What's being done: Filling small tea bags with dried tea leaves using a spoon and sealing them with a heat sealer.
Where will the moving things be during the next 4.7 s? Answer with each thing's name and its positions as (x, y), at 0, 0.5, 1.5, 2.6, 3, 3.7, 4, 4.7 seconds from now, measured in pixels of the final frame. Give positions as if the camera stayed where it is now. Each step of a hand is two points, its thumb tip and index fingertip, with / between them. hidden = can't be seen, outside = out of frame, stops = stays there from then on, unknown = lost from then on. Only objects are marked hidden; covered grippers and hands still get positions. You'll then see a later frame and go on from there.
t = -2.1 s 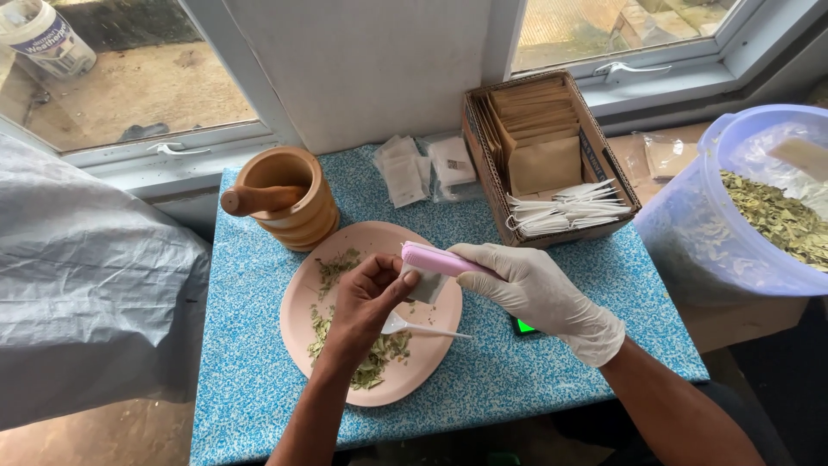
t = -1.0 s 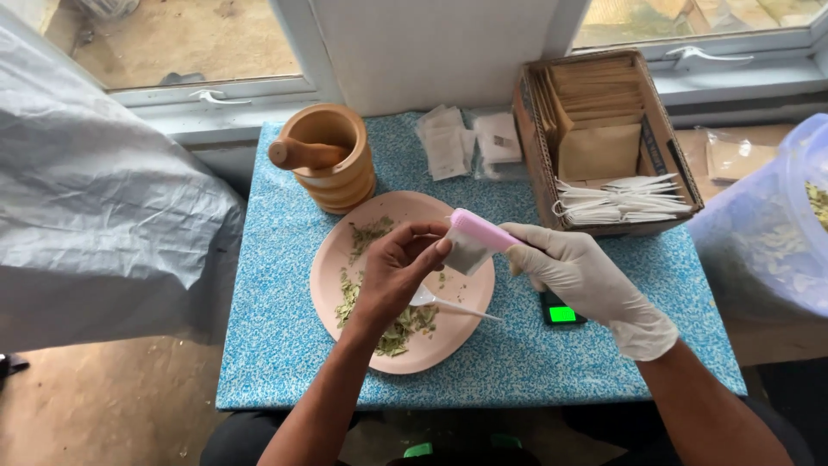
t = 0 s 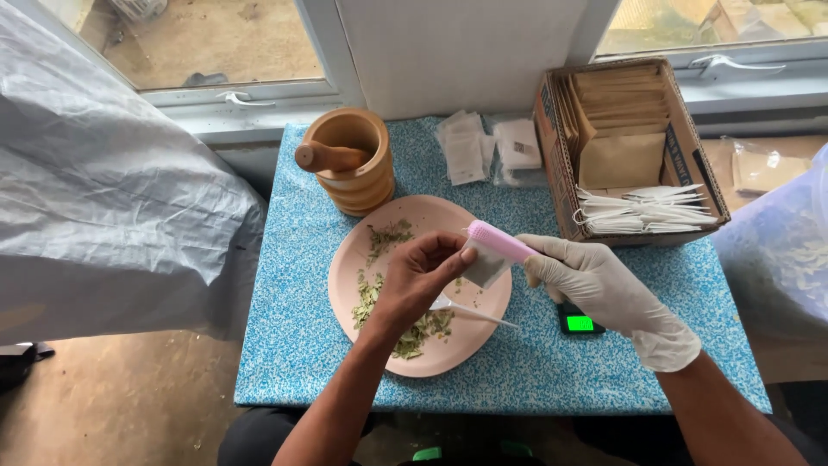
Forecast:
pink heat sealer: (519, 251) (523, 254) (518, 259) (508, 256) (503, 257) stops
right hand: (522, 260)/(509, 237) (522, 263)/(508, 239) (518, 271)/(508, 244) (512, 267)/(505, 237) stops

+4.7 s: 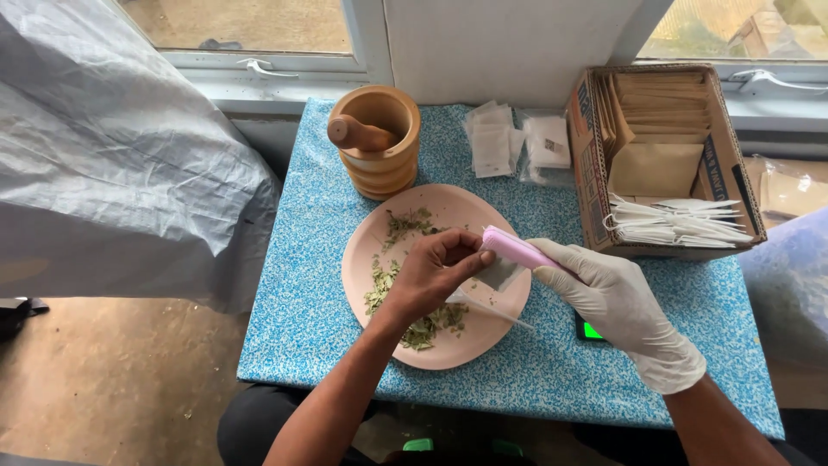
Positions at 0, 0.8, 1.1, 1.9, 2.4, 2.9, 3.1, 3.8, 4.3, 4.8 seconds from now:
pink heat sealer: (533, 258) (535, 258) (535, 257) (590, 279) (688, 308) (686, 312) (686, 312) (690, 321) stops
filled white tea bag: (498, 268) (500, 270) (500, 271) (492, 256) (477, 248) (475, 246) (474, 247) (470, 256) (479, 275) (464, 266)
left hand: (500, 258)/(495, 254) (501, 259)/(495, 256) (500, 259)/(495, 258) (480, 257)/(482, 256) (466, 247)/(467, 247) (461, 245)/(461, 246) (462, 247)/(464, 245) (455, 260)/(461, 250) (464, 276)/(467, 268) (459, 269)/(461, 263)
right hand: (532, 269)/(529, 238) (535, 271)/(528, 248) (537, 272)/(530, 247) (591, 297)/(587, 250) (680, 326)/(685, 286) (675, 326)/(687, 291) (674, 328)/(693, 288) (539, 267)/(537, 227) (463, 281)/(465, 206) (462, 262)/(462, 256)

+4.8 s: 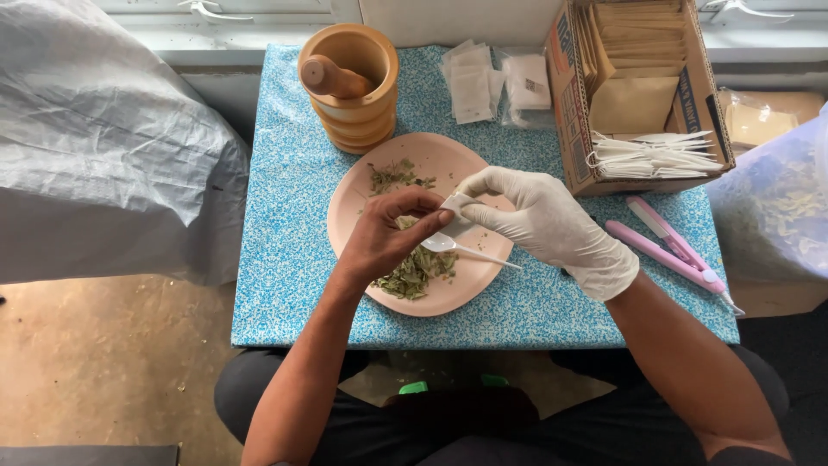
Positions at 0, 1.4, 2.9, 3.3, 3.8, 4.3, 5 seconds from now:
filled white tea bag: (457, 214) (620, 146) (619, 142) hidden hidden hidden hidden
empty white tea bag: hidden hidden hidden (472, 90) (472, 90) (476, 93) (485, 40)
left hand: (452, 217)/(453, 211) (384, 212)/(382, 184) (370, 216)/(373, 186) (371, 218)/(373, 188) (371, 218)/(371, 189) (372, 217)/(371, 181) (382, 189)/(392, 176)
right hand: (455, 209)/(454, 203) (622, 143)/(616, 138) (620, 120)/(602, 123) (647, 91)/(627, 117) (507, 104)/(507, 94) (474, 124)/(480, 108) (501, 42)/(503, 34)

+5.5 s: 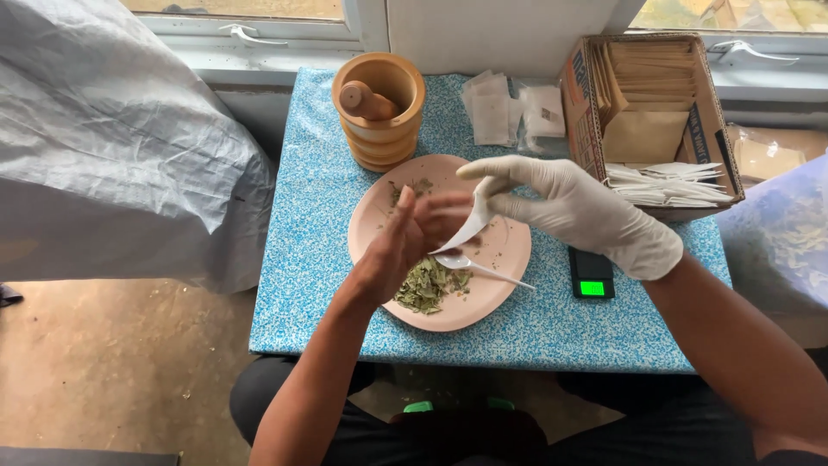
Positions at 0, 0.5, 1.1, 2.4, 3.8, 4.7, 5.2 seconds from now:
empty white tea bag: (470, 223) (469, 225) (471, 241) (464, 227) (454, 253) (456, 250) (451, 257)
left hand: (418, 198)/(469, 201) (463, 226)/(463, 218) (471, 232)/(474, 207) (454, 225)/(448, 170) (468, 253)/(468, 223) (454, 231)/(472, 228) (472, 286)/(475, 211)
right hand: (483, 208)/(456, 172) (525, 163)/(499, 165) (485, 219)/(486, 222) (650, 280)/(685, 256) (469, 248)/(483, 252) (475, 261)/(463, 238) (468, 256)/(458, 255)

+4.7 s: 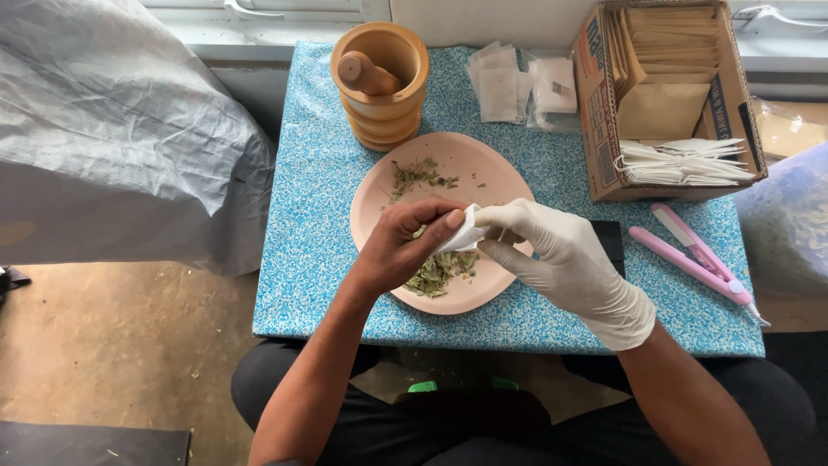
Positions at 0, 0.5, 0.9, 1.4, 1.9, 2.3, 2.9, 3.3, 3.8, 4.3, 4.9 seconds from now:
empty white tea bag: (461, 230) (456, 237) (459, 239) (413, 216) (360, 211) (352, 219) (354, 219) (360, 221) (365, 225) (375, 232) (405, 236)
white plastic spoon: (490, 249) (490, 249) (490, 249) (490, 249) (484, 245) (453, 193) (403, 203) (453, 214) (533, 207) (486, 226) (510, 209)
left hand: (459, 210)/(478, 207) (477, 268)/(481, 188) (463, 280)/(475, 205) (428, 245)/(429, 201) (380, 231)/(370, 188) (372, 237)/(366, 201) (371, 234)/(364, 206) (379, 238)/(371, 208) (383, 242)/(378, 223) (393, 251)/(385, 218) (417, 259)/(419, 218)
right hand: (480, 241)/(468, 217) (473, 236)/(463, 235) (478, 236)/(461, 238) (487, 227)/(488, 209) (494, 251)/(498, 245) (471, 188)/(467, 182) (425, 191)/(420, 190) (475, 193)/(475, 198) (559, 193)/(553, 198) (493, 213)/(496, 220) (521, 203)/(521, 207)

